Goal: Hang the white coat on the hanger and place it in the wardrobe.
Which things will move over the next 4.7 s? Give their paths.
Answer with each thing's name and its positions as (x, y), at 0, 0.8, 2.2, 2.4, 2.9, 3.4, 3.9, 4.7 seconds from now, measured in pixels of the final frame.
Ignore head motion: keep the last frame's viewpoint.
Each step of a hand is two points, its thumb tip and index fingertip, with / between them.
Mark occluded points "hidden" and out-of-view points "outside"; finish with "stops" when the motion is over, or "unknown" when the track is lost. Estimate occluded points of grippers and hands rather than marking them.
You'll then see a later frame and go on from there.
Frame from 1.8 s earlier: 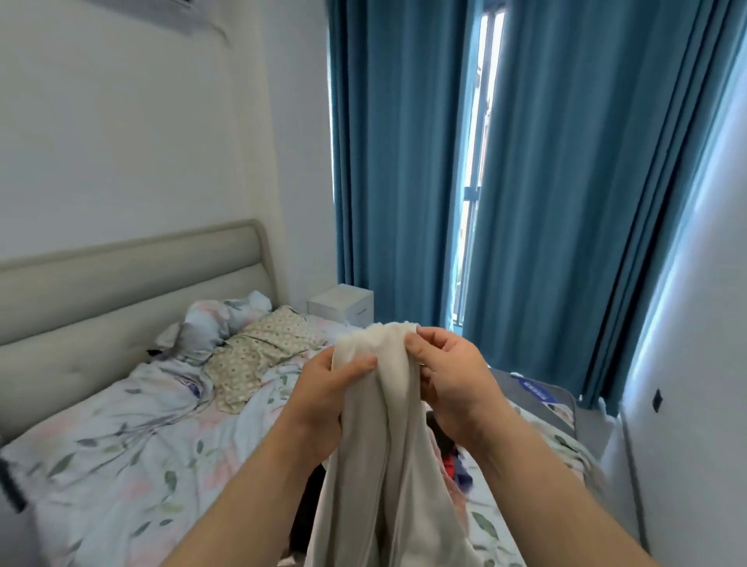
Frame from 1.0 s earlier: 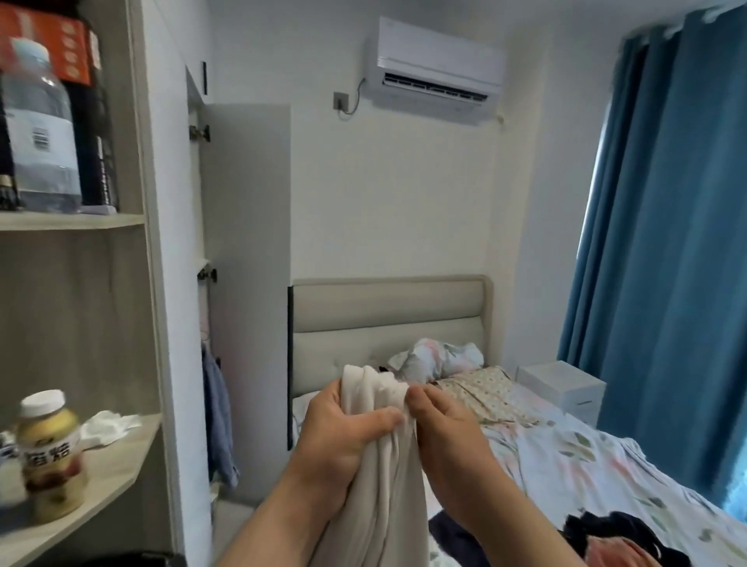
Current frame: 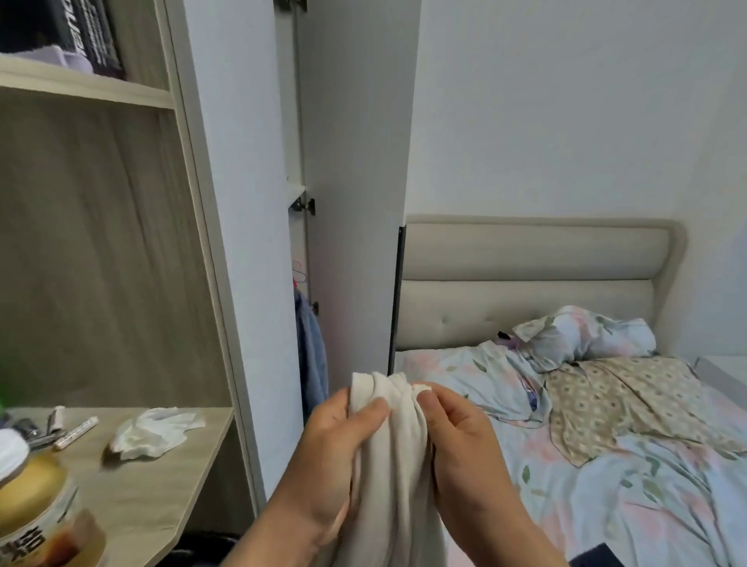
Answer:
white zip-up hooded coat: (391, 479) (375, 308) (327, 263) (324, 270) (318, 279) (315, 283) (319, 281) (352, 288)
purple hanger: hidden hidden (292, 235) (292, 235) (274, 255) (273, 256) (284, 241) (336, 234)
left hand: (397, 405)/(412, 385) (385, 295)/(368, 281) (327, 251)/(312, 245) (314, 259)/(303, 250) (303, 264)/(288, 260) (300, 271)/(288, 264) (308, 269)/(296, 263) (358, 275)/(347, 268)
right hand: (420, 393)/(390, 396) (388, 266)/(377, 269) (319, 237)/(313, 246) (313, 246)/(309, 250) (297, 279)/(298, 279) (297, 280)/(304, 283) (312, 265)/(315, 270) (359, 272)/(358, 281)

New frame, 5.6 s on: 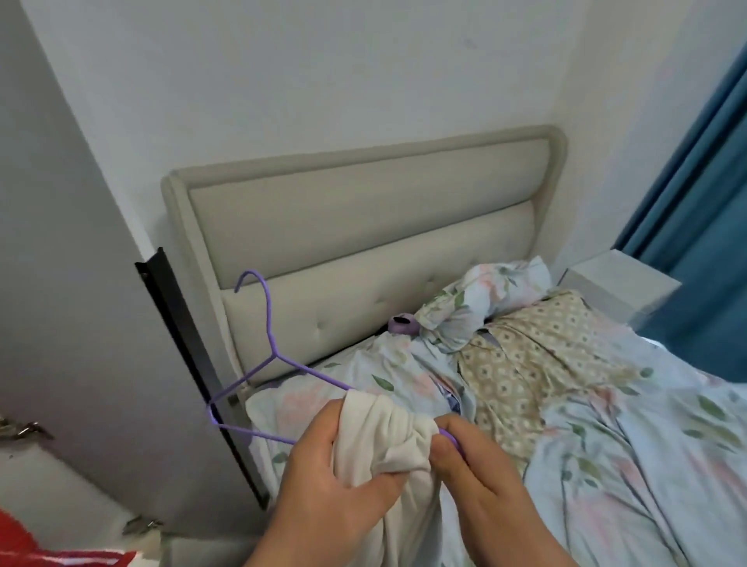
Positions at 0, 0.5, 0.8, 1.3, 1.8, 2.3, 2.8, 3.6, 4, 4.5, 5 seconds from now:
white zip-up hooded coat: (394, 479) (505, 473) (518, 489) (564, 531) outside outside outside outside outside outside outside
purple hanger: (278, 374) (492, 336) (522, 343) (723, 481) outside outside outside (609, 537) (604, 543) stops
left hand: (419, 488)/(388, 413) (557, 455)/(538, 413) (556, 429)/(552, 430) (580, 428)/(570, 417) (586, 439)/(607, 443) (544, 466)/(538, 473) (538, 442)/(522, 454) (596, 489)/(600, 493) outside outside outside
right hand: (427, 434)/(418, 457) (554, 442)/(542, 467) (609, 481)/(588, 506) outside outside outside outside outside outside outside outside

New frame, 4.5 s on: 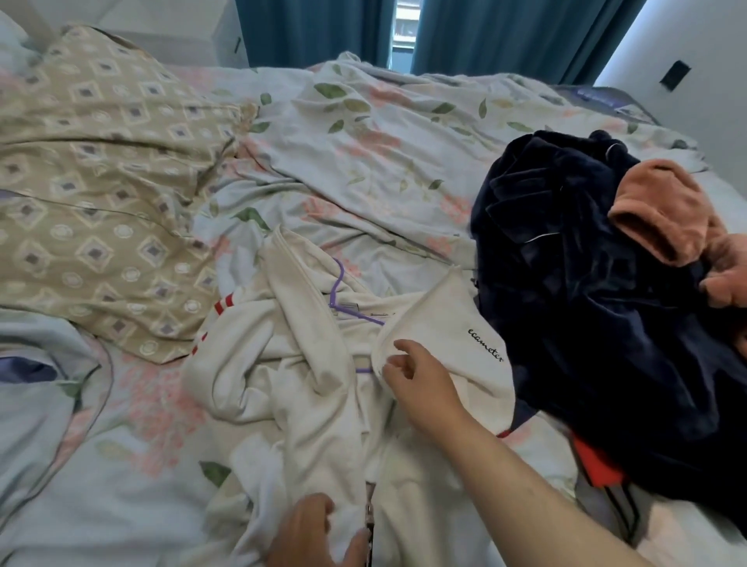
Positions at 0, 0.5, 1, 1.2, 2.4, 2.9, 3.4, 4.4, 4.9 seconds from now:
white zip-up hooded coat: (350, 403) (351, 426) (350, 429) (350, 423) hidden hidden (347, 441) hidden hidden
left hand: (371, 524)/(337, 512) (364, 555)/(353, 542) (363, 543)/(354, 537) (374, 509)/(358, 519) unknown
right hand: (384, 365)/(389, 344) (373, 520)/(373, 469) (373, 504)/(366, 506) (375, 494)/(368, 503) unknown

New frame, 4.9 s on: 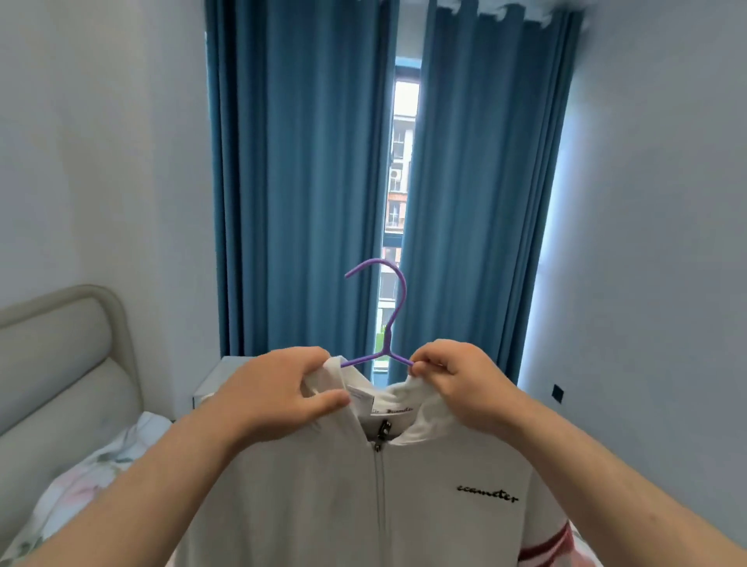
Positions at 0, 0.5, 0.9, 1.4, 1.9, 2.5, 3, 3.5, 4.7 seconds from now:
white zip-up hooded coat: (373, 491) (376, 434) (356, 438) (340, 418) (336, 426) (339, 439) (344, 425) (346, 437) outside
purple hanger: (386, 352) (384, 275) (383, 289) (362, 285) (358, 284) (370, 284) (380, 286) (389, 281) (126, 453)
left hand: (345, 389)/(323, 382) (360, 283)/(335, 300) (355, 291)/(327, 304) (338, 284)/(324, 292) (343, 291)/(314, 305) (356, 288)/(331, 304) (336, 289)/(310, 304) (343, 283)/(318, 296) outside
right hand: (414, 363)/(410, 376) (499, 307)/(508, 349) (486, 339)/(481, 328) (463, 357)/(464, 359) (394, 313)/(401, 333) (390, 319)/(403, 324) (404, 309)/(426, 335) (412, 305)/(436, 334) (187, 465)/(258, 468)

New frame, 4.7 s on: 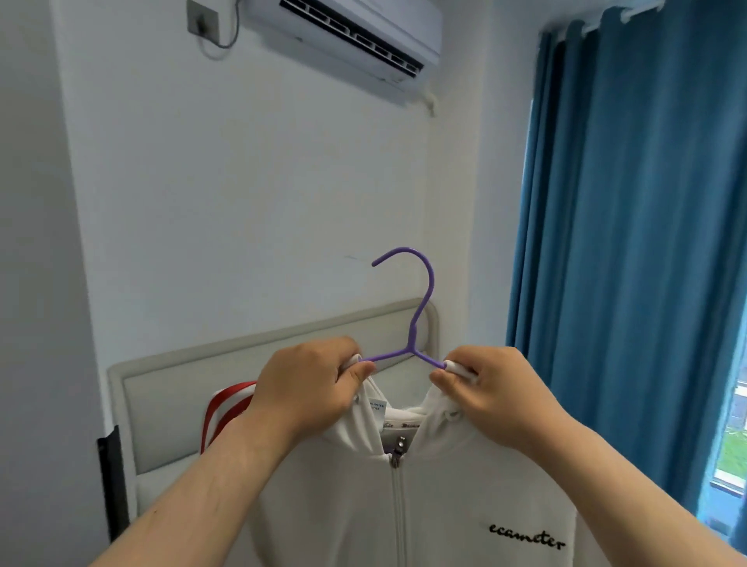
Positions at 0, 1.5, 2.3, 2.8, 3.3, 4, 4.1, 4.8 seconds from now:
white zip-up hooded coat: (397, 497) outside outside outside outside outside outside outside
purple hanger: (412, 350) outside outside outside outside outside outside outside
left hand: (367, 362)/(353, 365) outside outside outside outside outside outside outside
right hand: (432, 370)/(463, 392) (59, 512)/(94, 518) (38, 499)/(52, 504) outside outside outside outside outside

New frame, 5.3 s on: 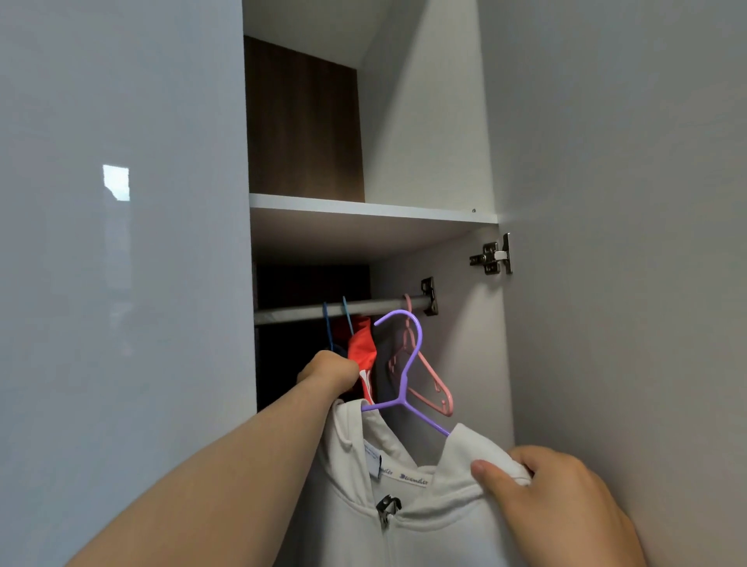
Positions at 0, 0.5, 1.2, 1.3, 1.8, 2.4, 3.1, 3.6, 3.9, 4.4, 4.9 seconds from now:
white zip-up hooded coat: (403, 520) (409, 555) (422, 467) (422, 463) (430, 470) (401, 461) (391, 430) (387, 445) (392, 457) (395, 469) (399, 475)
purple hanger: (402, 401) (390, 441) (413, 404) (413, 404) (421, 395) (413, 386) (367, 327) (364, 348) (359, 353) stops
blue denim jacket on a dark blue hanger: (335, 351) (379, 446) (393, 403) (392, 396) (406, 388) (384, 348) stops
red jacket on a light blue hanger: (362, 351) (392, 392) (405, 362) (407, 360) (430, 363) (413, 333) stops
pink hanger: (424, 374) (424, 374) (437, 373) (439, 373) (459, 369) (464, 374) stops
left hand: (349, 367)/(346, 377) (379, 380)/(367, 375) (377, 364)/(356, 343) (379, 362)/(350, 338) (407, 358)/(380, 332) (339, 313)/(326, 297) (322, 313)/(322, 310) (322, 313)/(321, 310) (325, 309)/(323, 309) (326, 311)/(322, 308) (332, 315)/(319, 294)
right hand: (474, 452)/(494, 477) (465, 491)/(479, 505) (459, 436)/(476, 457) (458, 431)/(472, 448) (462, 419)/(479, 437) (453, 422)/(467, 439) (408, 345)/(427, 355) (397, 366)/(410, 370) (400, 387)/(412, 388) (412, 404)/(430, 427) (420, 405)/(432, 424)

